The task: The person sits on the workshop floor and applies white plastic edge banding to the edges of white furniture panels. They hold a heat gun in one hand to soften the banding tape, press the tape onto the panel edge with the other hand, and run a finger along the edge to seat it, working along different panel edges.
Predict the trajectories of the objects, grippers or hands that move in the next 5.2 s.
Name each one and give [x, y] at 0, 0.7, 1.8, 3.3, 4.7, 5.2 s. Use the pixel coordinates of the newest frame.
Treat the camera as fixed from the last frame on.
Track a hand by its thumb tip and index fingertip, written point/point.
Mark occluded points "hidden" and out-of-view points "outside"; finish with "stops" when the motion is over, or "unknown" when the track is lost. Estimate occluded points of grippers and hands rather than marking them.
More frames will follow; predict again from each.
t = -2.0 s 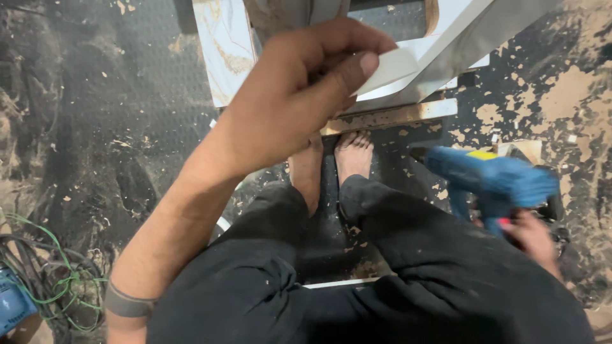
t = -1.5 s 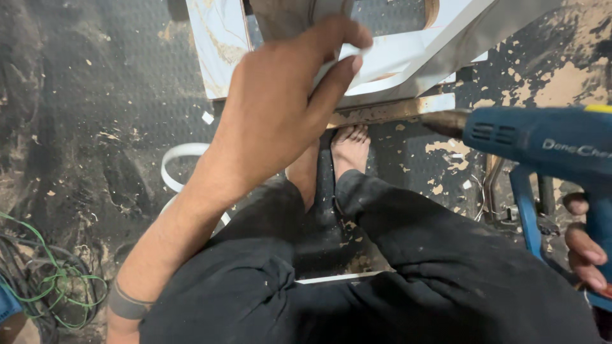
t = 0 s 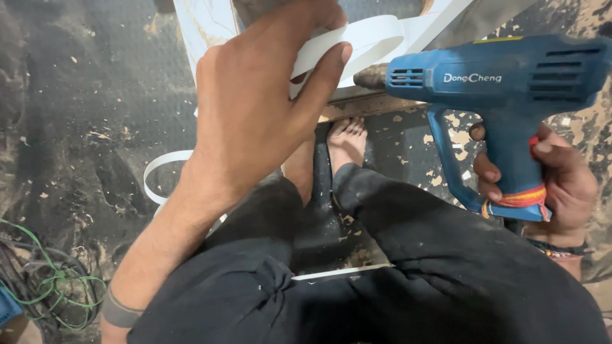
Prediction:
blue heat gun: [497, 94] [501, 94] [481, 90] [473, 90] [479, 152] [394, 167]
left hand: [342, 51]/[333, 20] [340, 51]/[332, 23] [334, 52]/[329, 31] [329, 57]/[324, 37] [331, 56]/[332, 28] [339, 58]/[331, 26]
right hand: [544, 145]/[496, 115] [538, 146]/[490, 107] [521, 137]/[478, 105] [514, 134]/[476, 98] [490, 195]/[487, 145] [388, 192]/[390, 165]

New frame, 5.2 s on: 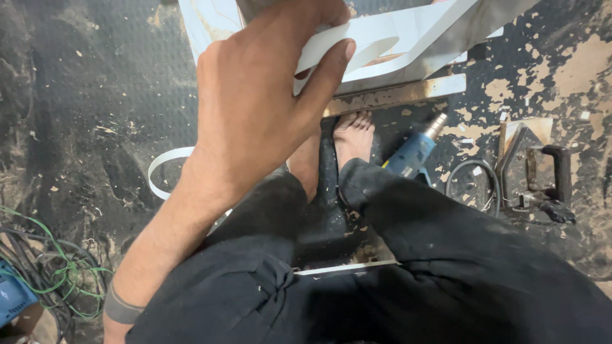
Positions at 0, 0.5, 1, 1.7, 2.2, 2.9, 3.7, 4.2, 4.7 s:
white edge banding tape: [327, 41] [332, 41] [333, 44] [332, 44] [354, 54] [370, 50] [365, 50] stops
left hand: [345, 50]/[336, 15] [348, 52]/[336, 18] [341, 54]/[336, 22] [338, 58]/[330, 28] [357, 70]/[360, 41] [376, 67]/[383, 48] [372, 68]/[373, 46] [376, 66]/[378, 38] [374, 66]/[373, 38]
right hand: [395, 188]/[397, 160] [363, 88]/[363, 70] [366, 79]/[361, 72] [351, 94]/[356, 74] [342, 91]/[343, 79] [337, 93]/[335, 79] [333, 92]/[342, 83] [333, 94]/[342, 83] [337, 92]/[350, 81]

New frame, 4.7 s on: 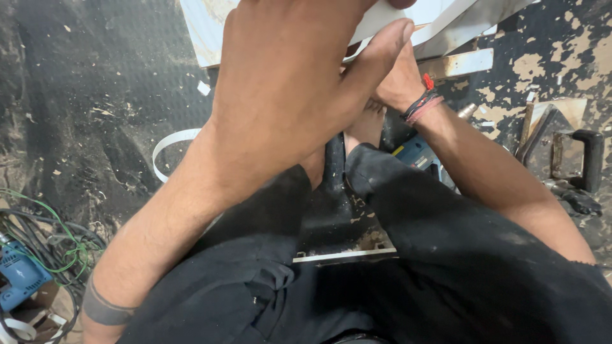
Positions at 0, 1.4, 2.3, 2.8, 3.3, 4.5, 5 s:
white edge banding tape: [377, 19] [368, 22] [367, 23] [365, 22] hidden [343, 10] [337, 13]
left hand: [390, 40]/[390, 4] [372, 49]/[377, 9] [378, 41]/[372, 18] [379, 34]/[372, 13] unknown
right hand: [345, 67]/[360, 55] [346, 68]/[352, 48] [369, 66]/[370, 51] [372, 62]/[358, 44] [339, 90]/[325, 62] [353, 92]/[338, 56] [365, 76]/[339, 59]

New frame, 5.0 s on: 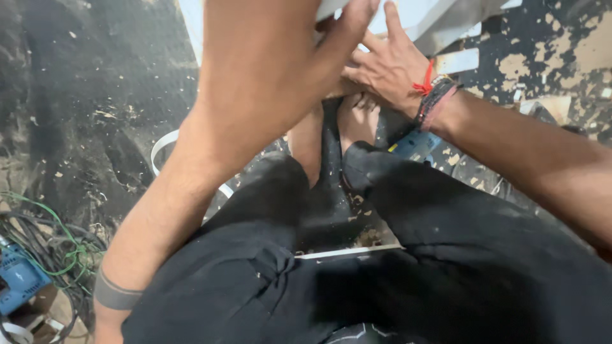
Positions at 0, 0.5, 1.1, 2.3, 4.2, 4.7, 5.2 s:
white edge banding tape: [331, 8] [331, 5] [335, 2] outside [286, 46] [329, 65] [336, 66]
white furniture panel with slot cutout: [435, 27] [435, 27] [435, 27] [435, 27] outside [286, 39] [292, 52]
left hand: [350, 15]/outside [365, 4]/outside [345, 17]/outside [347, 15]/outside [276, 65]/[270, 43] [327, 76]/[319, 58] [334, 75]/[327, 57]
right hand: [359, 76]/[334, 61] [365, 89]/[344, 58] [348, 93]/[341, 59] [344, 100]/[331, 54] outside [363, 36]/outside [391, 41]/outside

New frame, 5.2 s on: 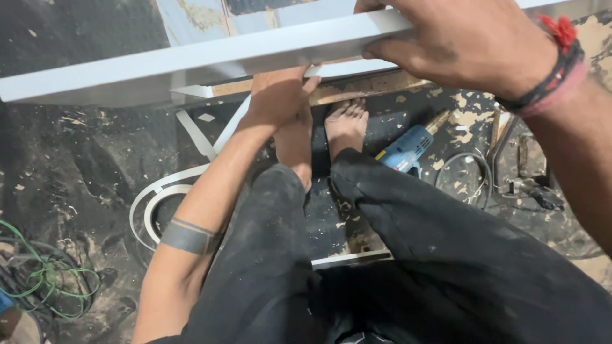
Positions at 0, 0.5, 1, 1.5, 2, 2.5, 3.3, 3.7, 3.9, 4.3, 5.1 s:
blue heat gun: [404, 153] [404, 153] [404, 153] [404, 153] [404, 153] [404, 153] [404, 153] [487, 165] [540, 152] [528, 129] [493, 126]
white edge banding tape: [320, 71] [317, 72] [315, 74] [312, 73] [303, 74] [309, 73] [345, 76] [346, 68] stops
white furniture panel with slot cutout: [277, 57] [286, 47] stops
left hand: [319, 80]/[312, 61] [309, 82]/[308, 65] [305, 84]/[299, 64] [300, 83]/[298, 65] [296, 83]/[291, 68] [301, 81]/[299, 65] [360, 84]/[353, 63] [345, 76]/[345, 57] stops
right hand: [379, 51]/[377, 10] [398, 101]/[427, 51] [432, 95]/[437, 45] [428, 62]/[451, 59] [425, 60]/[445, 64] [436, 81]/[443, 77] [340, 105]/[348, 93] [450, 171]/[442, 157] [530, 217]/[507, 204] [534, 200]/[515, 172] [503, 187]/[478, 167]

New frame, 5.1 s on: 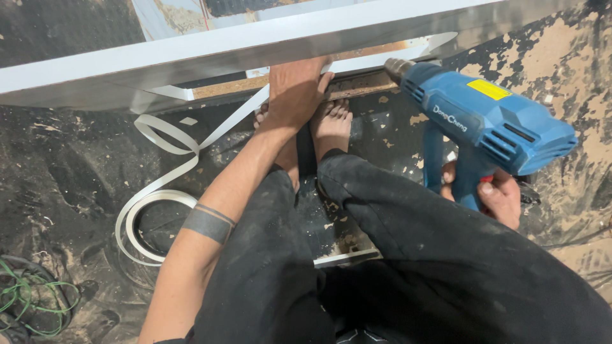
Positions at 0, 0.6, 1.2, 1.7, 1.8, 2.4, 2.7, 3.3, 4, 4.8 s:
blue heat gun: [475, 124] [475, 122] [478, 123] [478, 125] [483, 124] [470, 154] [398, 152] [388, 167] stops
left hand: [332, 75]/[327, 59] [332, 74]/[327, 59] [331, 75]/[327, 59] [331, 75]/[327, 59] [331, 75]/[327, 59] [330, 76]/[325, 60] [329, 76]/[324, 60] [327, 78]/[323, 61] [322, 82]/[317, 65] [319, 85]/[315, 64]
right hand: [487, 183]/[463, 164] [484, 182]/[462, 164] [477, 185]/[465, 164] [477, 184]/[464, 161] [479, 184]/[471, 160] [462, 194]/[464, 177] [401, 204]/[409, 176] [362, 110]/[386, 61] [339, 53]/[353, 7] [348, 52]/[355, 10]

